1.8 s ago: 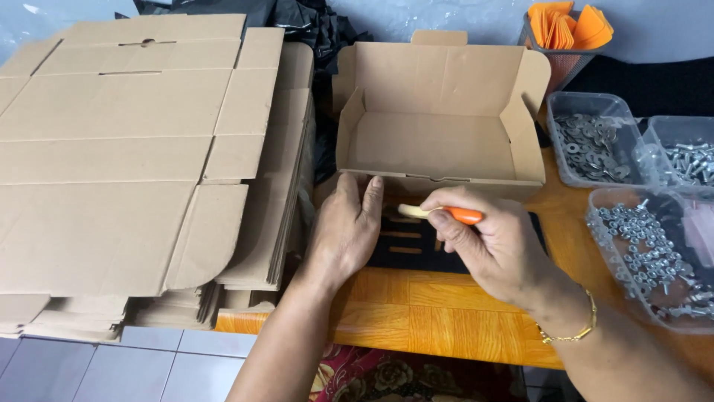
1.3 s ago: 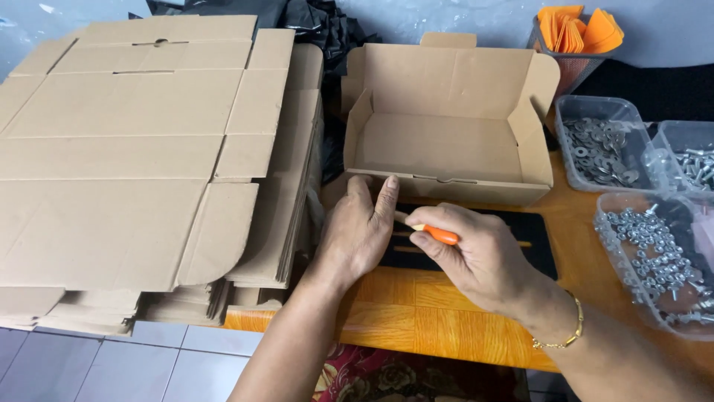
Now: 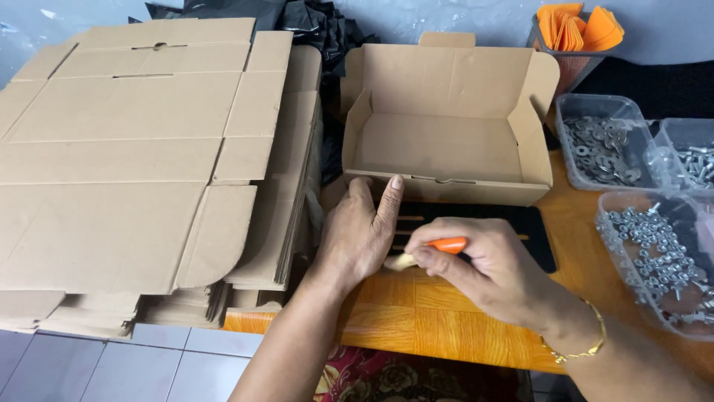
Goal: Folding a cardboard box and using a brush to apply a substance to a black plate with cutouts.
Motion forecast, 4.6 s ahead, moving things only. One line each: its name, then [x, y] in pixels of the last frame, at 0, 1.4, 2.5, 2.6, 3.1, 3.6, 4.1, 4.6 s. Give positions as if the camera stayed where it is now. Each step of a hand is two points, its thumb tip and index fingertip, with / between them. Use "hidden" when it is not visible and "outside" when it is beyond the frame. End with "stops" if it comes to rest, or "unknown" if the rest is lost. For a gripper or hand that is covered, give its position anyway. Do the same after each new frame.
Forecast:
orange-handled brush: [425, 252] [443, 234] [520, 222] [578, 211] [560, 206] [552, 200] [516, 204] [544, 202]
left hand: [398, 180]/[376, 205] [391, 247]/[383, 221] [414, 246]/[406, 229] [416, 243]/[405, 232] [449, 268]/[435, 218] [450, 271]/[435, 228] stops
right hand: [421, 251]/[408, 248] [445, 234]/[437, 233] [516, 198]/[528, 224] [557, 176]/[574, 206] [549, 170]/[568, 206] [540, 169]/[555, 202] [510, 181]/[521, 206] [534, 181]/[540, 197]

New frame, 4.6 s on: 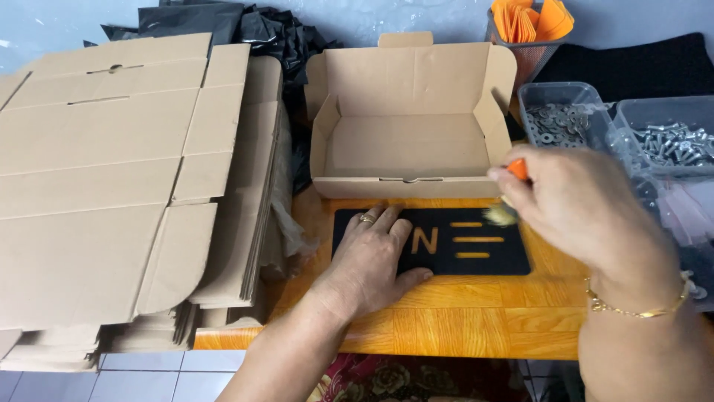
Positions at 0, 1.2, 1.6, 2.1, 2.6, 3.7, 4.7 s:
orange-handled brush: [509, 193] [466, 234] [473, 232] [500, 211] [482, 205] [461, 199] [478, 199]
black plate with cutouts and tan back: [430, 240] [429, 239] [430, 241] [433, 242] [433, 235] [425, 250] [415, 226]
left hand: [430, 272]/[409, 227] [428, 270]/[408, 226] [434, 248]/[410, 229] [423, 233]/[406, 207] [414, 272]/[386, 206] [422, 304]/[381, 229] [388, 251]/[395, 242]
right hand: [497, 174]/[506, 189] [457, 211]/[482, 238] [449, 202]/[470, 233] [477, 173]/[503, 208] [456, 184]/[476, 207] [461, 179]/[466, 184] [474, 173]/[479, 191]

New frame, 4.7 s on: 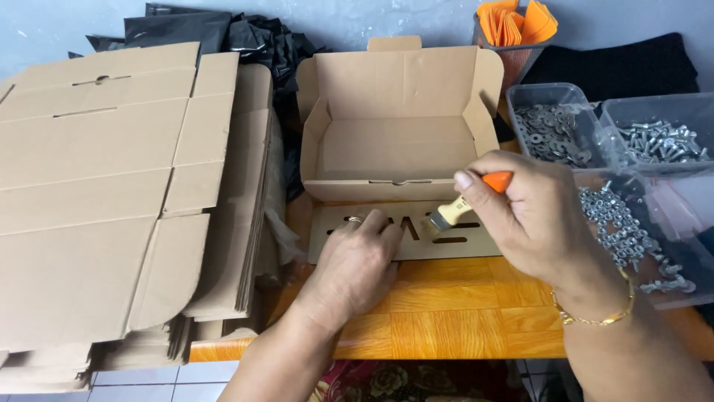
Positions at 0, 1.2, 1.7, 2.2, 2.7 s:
orange-handled brush: [465, 202] [477, 193] [388, 236] [386, 213] [433, 218]
left hand: [380, 256]/[387, 246] [399, 262]/[362, 231] [350, 212]/[335, 208] [334, 186]/[326, 203] [385, 268]/[347, 229]
right hand: [460, 176]/[465, 194] [462, 185]/[468, 193] [386, 242]/[381, 236] [378, 224]/[368, 217] [424, 213]/[423, 220]

